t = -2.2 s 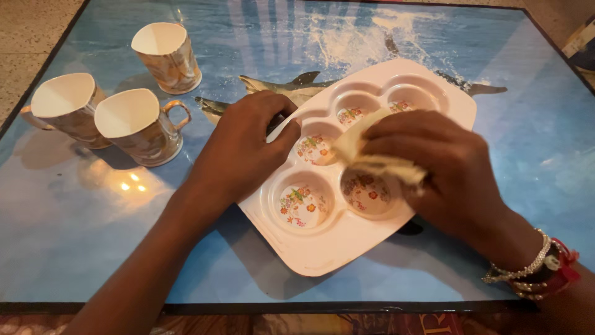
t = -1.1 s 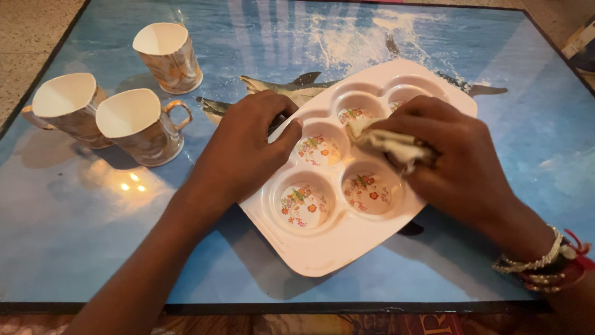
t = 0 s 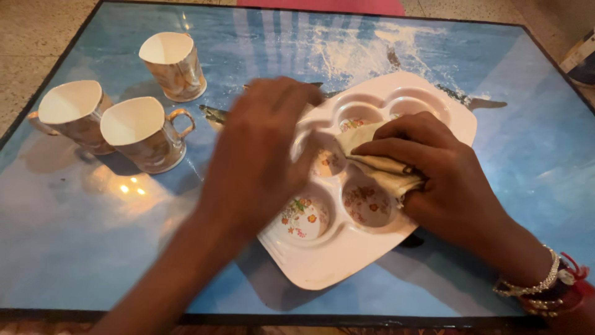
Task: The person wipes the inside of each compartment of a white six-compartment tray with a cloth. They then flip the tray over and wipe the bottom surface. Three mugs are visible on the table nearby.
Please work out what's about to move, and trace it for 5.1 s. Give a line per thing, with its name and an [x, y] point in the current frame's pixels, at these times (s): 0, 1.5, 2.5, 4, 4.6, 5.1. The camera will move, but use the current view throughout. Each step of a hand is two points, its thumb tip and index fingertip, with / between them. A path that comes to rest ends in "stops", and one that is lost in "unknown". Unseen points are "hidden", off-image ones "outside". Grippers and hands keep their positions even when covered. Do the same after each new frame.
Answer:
pale yellow cloth: [379, 158] [378, 166] [379, 152] [358, 167] [332, 203] [343, 186]
left hand: [315, 139]/[315, 104] outside [319, 147]/[318, 120] [305, 135]/[314, 108] [301, 134]/[308, 107] [303, 132]/[309, 107]
right hand: [384, 185]/[364, 151] [386, 186]/[365, 151] [392, 176]/[361, 140] [399, 204]/[346, 172] [384, 236]/[331, 221] [387, 230]/[335, 193]

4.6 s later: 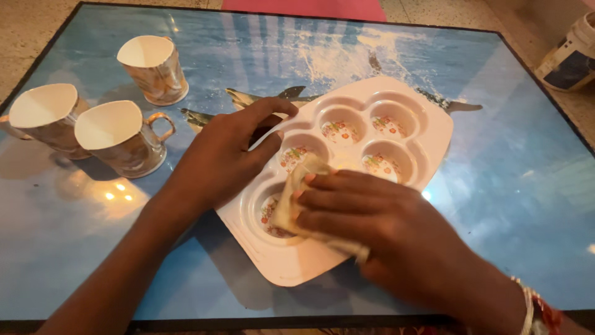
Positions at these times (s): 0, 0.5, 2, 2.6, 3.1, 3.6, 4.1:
pale yellow cloth: [310, 205] [320, 188] [309, 198] [310, 197] [308, 191] stops
right hand: [360, 236]/[308, 222] [363, 230]/[312, 195] [386, 234]/[310, 214] [376, 236]/[309, 215] [365, 230]/[307, 205] [354, 216]/[305, 209] [341, 213]/[305, 210]

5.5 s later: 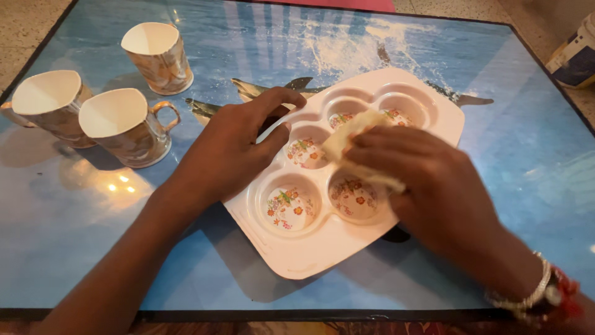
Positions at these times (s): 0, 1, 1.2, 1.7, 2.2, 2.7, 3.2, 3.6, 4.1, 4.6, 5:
pale yellow cloth: [360, 149] [373, 138] [372, 140] [379, 138] [332, 187] [369, 146] [368, 141] [370, 141] [336, 174] [335, 173] [318, 160]
left hand: [291, 129]/[297, 103] [288, 128]/[296, 103] [287, 129]/[295, 104] [285, 130]/[295, 103] [286, 128]/[294, 103] [286, 130]/[294, 104] [286, 129]/[294, 103] [286, 129]/[294, 102] [290, 127]/[295, 96] [285, 130]/[274, 127] [286, 128]/[278, 124]
right hand: [384, 175]/[341, 152] [394, 169]/[365, 133] [373, 176]/[361, 128] [381, 166]/[363, 122] [371, 221]/[310, 167] [400, 176]/[350, 128] [405, 175]/[354, 134] [403, 172]/[346, 127] [377, 205]/[310, 159] [377, 205]/[312, 159] [356, 192]/[299, 151]

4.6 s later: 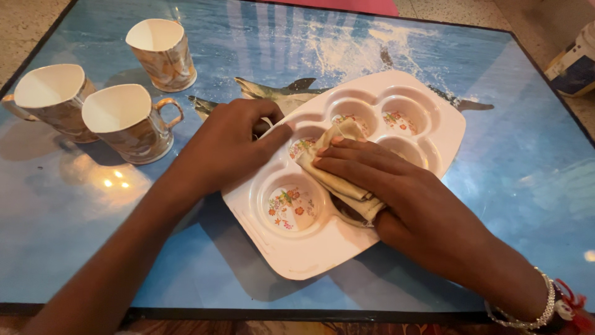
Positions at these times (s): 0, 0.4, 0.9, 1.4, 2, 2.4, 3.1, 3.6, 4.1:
white six-compartment floral tray: [344, 168] [349, 170] [352, 167] [354, 165] [354, 165] [349, 86] [364, 56] [328, 86] [336, 79]
pale yellow cloth: [340, 175] [324, 162] [315, 163] [294, 200] [296, 206] [306, 145] [324, 138] [321, 178] [324, 195]
left hand: [291, 131]/[280, 127] [292, 129]/[284, 125] [289, 119]/[294, 129] [299, 130]/[292, 121] [295, 126]/[290, 113] [283, 80]/[277, 75] [299, 98]/[287, 33] [288, 98]/[295, 62] [284, 98]/[291, 56]
right hand: [381, 209]/[318, 161] [361, 194]/[305, 153] [355, 202]/[290, 146] [348, 246]/[277, 204] [319, 243]/[279, 222] [337, 206]/[287, 161] [340, 206]/[309, 143] [343, 202]/[309, 151] [350, 228]/[299, 179]

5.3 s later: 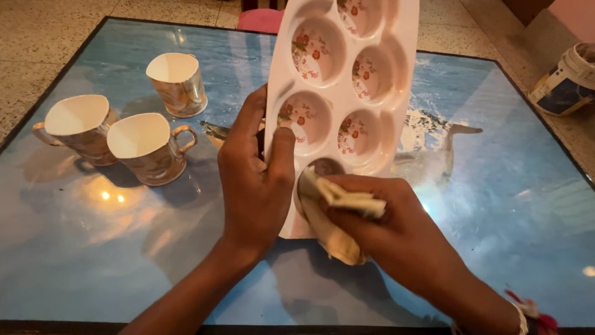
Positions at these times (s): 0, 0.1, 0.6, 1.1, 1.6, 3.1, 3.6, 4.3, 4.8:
white six-compartment floral tray: [337, 98] [339, 98] [340, 99] [343, 99] [342, 98] [343, 99] [342, 98] [344, 99] [352, 97]
pale yellow cloth: [337, 210] [334, 216] [338, 215] [335, 193] [337, 207] [349, 213] [337, 207] [345, 229] [332, 218]
right hand: [330, 210]/[322, 184] [332, 244]/[306, 191] [324, 234]/[309, 180] [331, 222]/[309, 191] [347, 239]/[340, 171] [363, 252]/[329, 186] [351, 244]/[334, 169] [356, 249]/[327, 193] [327, 235]/[318, 171]

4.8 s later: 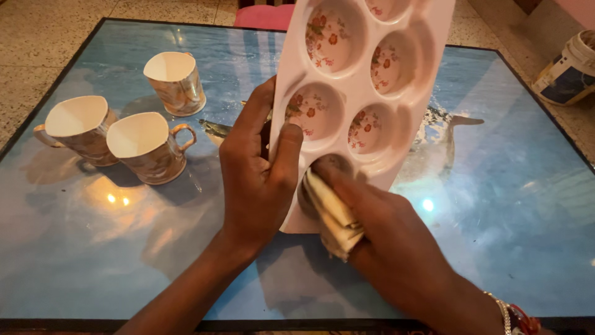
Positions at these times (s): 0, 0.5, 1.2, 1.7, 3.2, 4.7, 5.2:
white six-compartment floral tray: [353, 90] [355, 88] [359, 89] [358, 86] [392, 118] [402, 130] [401, 139]
pale yellow cloth: [333, 214] [340, 204] [346, 205] [351, 216] [355, 160] [359, 168] [364, 179]
left hand: [293, 125]/[294, 75] [294, 126]/[295, 75] [297, 127]/[297, 76] [294, 125]/[295, 74] [317, 123]/[333, 99] [329, 124]/[344, 102] [326, 128]/[340, 115]
right hand: [328, 232]/[319, 167] [348, 227]/[333, 161] [354, 229]/[338, 166] [367, 236]/[339, 172] [375, 192]/[348, 122] [374, 206]/[345, 130] [376, 220]/[352, 149]

